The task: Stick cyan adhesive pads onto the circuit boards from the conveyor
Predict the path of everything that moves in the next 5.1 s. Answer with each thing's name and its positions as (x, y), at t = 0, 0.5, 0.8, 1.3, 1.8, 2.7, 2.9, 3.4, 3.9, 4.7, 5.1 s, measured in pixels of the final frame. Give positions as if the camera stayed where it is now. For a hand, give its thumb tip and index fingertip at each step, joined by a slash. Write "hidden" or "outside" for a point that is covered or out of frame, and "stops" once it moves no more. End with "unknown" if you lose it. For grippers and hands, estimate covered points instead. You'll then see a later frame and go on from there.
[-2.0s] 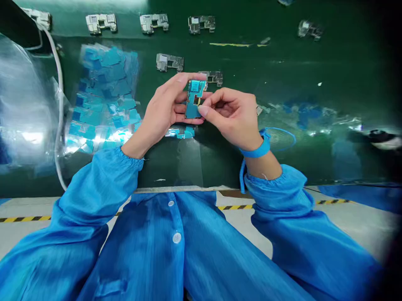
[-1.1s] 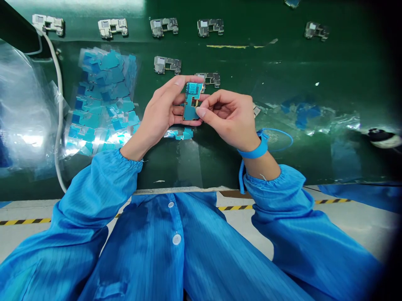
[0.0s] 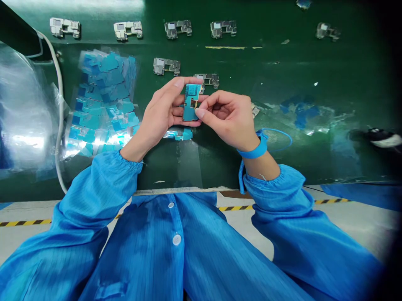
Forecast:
cyan adhesive pad: (192, 102) (192, 103) (192, 103) (192, 103) (192, 103) (193, 104) (193, 103) (193, 102) (193, 100) (203, 93) (196, 100)
left hand: (189, 77)/(203, 84) (190, 79)/(203, 85) (189, 77)/(202, 85) (195, 83)/(204, 84) (200, 89)/(204, 84) (196, 87)/(203, 85) (202, 92)/(203, 84) (184, 76)/(202, 83) (191, 83)/(201, 79) (185, 72)/(202, 78) (183, 67)/(206, 79)
right hand: (194, 111)/(202, 116) (193, 113)/(202, 116) (191, 115)/(202, 117) (192, 114)/(201, 117) (191, 116)/(202, 117) (192, 115)/(202, 117) (193, 114)/(203, 117) (194, 114)/(204, 116) (194, 112)/(204, 114) (207, 104)/(210, 111) (199, 111)/(207, 116)

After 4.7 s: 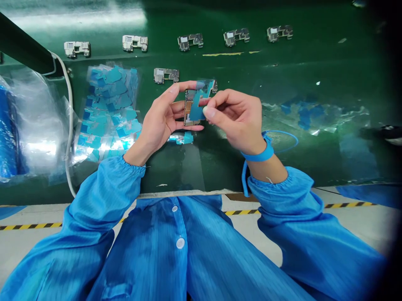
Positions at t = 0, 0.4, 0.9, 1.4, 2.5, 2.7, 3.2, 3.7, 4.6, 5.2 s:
circuit board with metal shields: (192, 107) (191, 108) (191, 109) (191, 109) (192, 109) (192, 109) (193, 109) (194, 109) (198, 99) (196, 101)
cyan adhesive pad: (200, 100) (191, 108) (190, 109) (190, 110) (192, 109) (192, 109) (192, 109) (194, 109) (196, 99) (195, 101)
left hand: (182, 83)/(200, 86) (180, 79)/(203, 87) (186, 83)/(202, 89) (185, 85)/(202, 88) (184, 79)/(203, 87) (186, 84)/(204, 87) (186, 83)/(204, 87) (190, 90)/(203, 89) (202, 113)/(196, 75) (198, 101)/(198, 76)
right hand: (203, 110)/(208, 116) (196, 117)/(205, 121) (195, 116)/(203, 122) (196, 118)/(203, 121) (195, 117)/(202, 122) (194, 118)/(203, 123) (192, 119)/(203, 123) (192, 120)/(203, 121) (215, 99)/(208, 111) (194, 116)/(202, 123)

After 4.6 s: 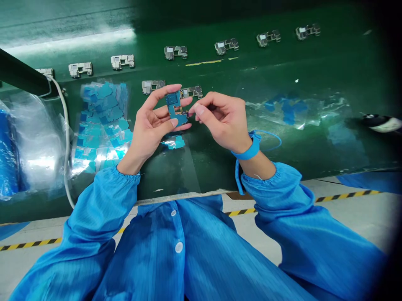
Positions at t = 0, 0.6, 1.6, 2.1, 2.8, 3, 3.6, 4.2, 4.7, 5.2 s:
circuit board with metal shields: (177, 110) (174, 112) (138, 28) stops
cyan adhesive pad: (175, 110) (174, 112) (137, 28) stops
circuit board with metal shields: (176, 52) (176, 52) (157, 48) (148, 46) (153, 102) (155, 104) (148, 103) (149, 100) (168, 112) (173, 118)
cyan adhesive pad: (173, 143) (173, 143) (173, 143) (173, 143) (173, 143) (169, 139) (172, 98) (181, 102) (182, 103) (176, 117)
left hand: (184, 121)/(177, 87) (179, 110)/(180, 88) (150, 93)/(148, 85) (165, 100)/(153, 78) (158, 100)/(163, 95) (161, 101)/(166, 98) (162, 98)/(164, 92) (165, 95)/(167, 92) (176, 102)/(174, 99) (164, 93)/(181, 98)
right hand: (193, 108)/(193, 117) (178, 124)/(189, 128) (179, 54)/(189, 45) (153, 30)/(161, 30) (177, 145)/(171, 131) (175, 138)/(169, 130) (173, 110)/(182, 107) (185, 112)/(190, 118) (180, 118)/(189, 118) (176, 128)/(186, 128)

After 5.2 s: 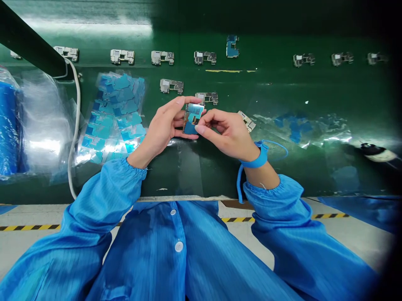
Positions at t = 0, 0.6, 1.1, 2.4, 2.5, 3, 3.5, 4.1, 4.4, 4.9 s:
left hand: (188, 93)/(201, 100) (191, 96)/(203, 104) (193, 96)/(203, 104) (195, 94)/(205, 106) (194, 96)/(205, 106) (193, 95)/(205, 105) (194, 97)/(204, 105) stops

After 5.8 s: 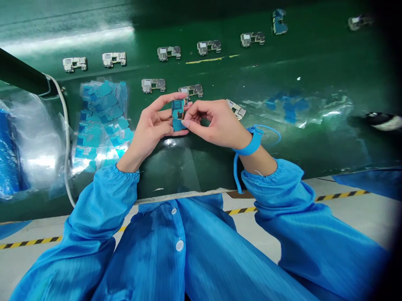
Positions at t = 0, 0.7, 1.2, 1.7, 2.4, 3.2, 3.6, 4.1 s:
circuit board with metal shields: (179, 115) (177, 102) (178, 104) (177, 105) (177, 108) (173, 112) (176, 26) hidden
cyan adhesive pad: (178, 115) (176, 102) (176, 104) (176, 105) (177, 108) (172, 112) (175, 27) hidden
circuit board with metal shields: (114, 59) (114, 59) (114, 59) (114, 59) (114, 59) (114, 59) (114, 59) (141, 28)
left hand: (180, 129)/(185, 96) (180, 117)/(173, 83) (178, 111)/(175, 85) (181, 121)/(175, 85) (178, 109)/(175, 88) (180, 109)/(175, 100) (147, 89)/(142, 80) (145, 91)/(147, 85)
right hand: (181, 128)/(189, 128) (187, 110)/(191, 112) (181, 115)/(185, 115) (182, 116)/(187, 119) (181, 118)/(187, 122) (177, 121)/(185, 126) (177, 44)/(186, 54) (148, 51)/(147, 42)

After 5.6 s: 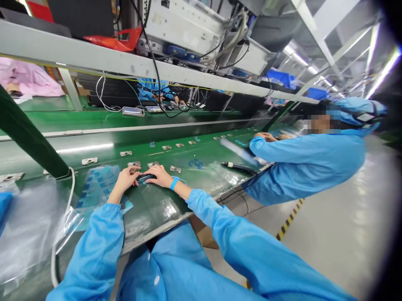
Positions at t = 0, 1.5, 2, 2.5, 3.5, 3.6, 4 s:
circuit board with metal shields: (134, 171) hidden hidden (127, 168) (148, 157) (149, 159) (148, 162)
cyan adhesive pad: (144, 179) hidden hidden hidden (151, 168) (151, 168) (150, 171)
clear plastic backing sheet: (153, 203) hidden hidden (166, 194) stops

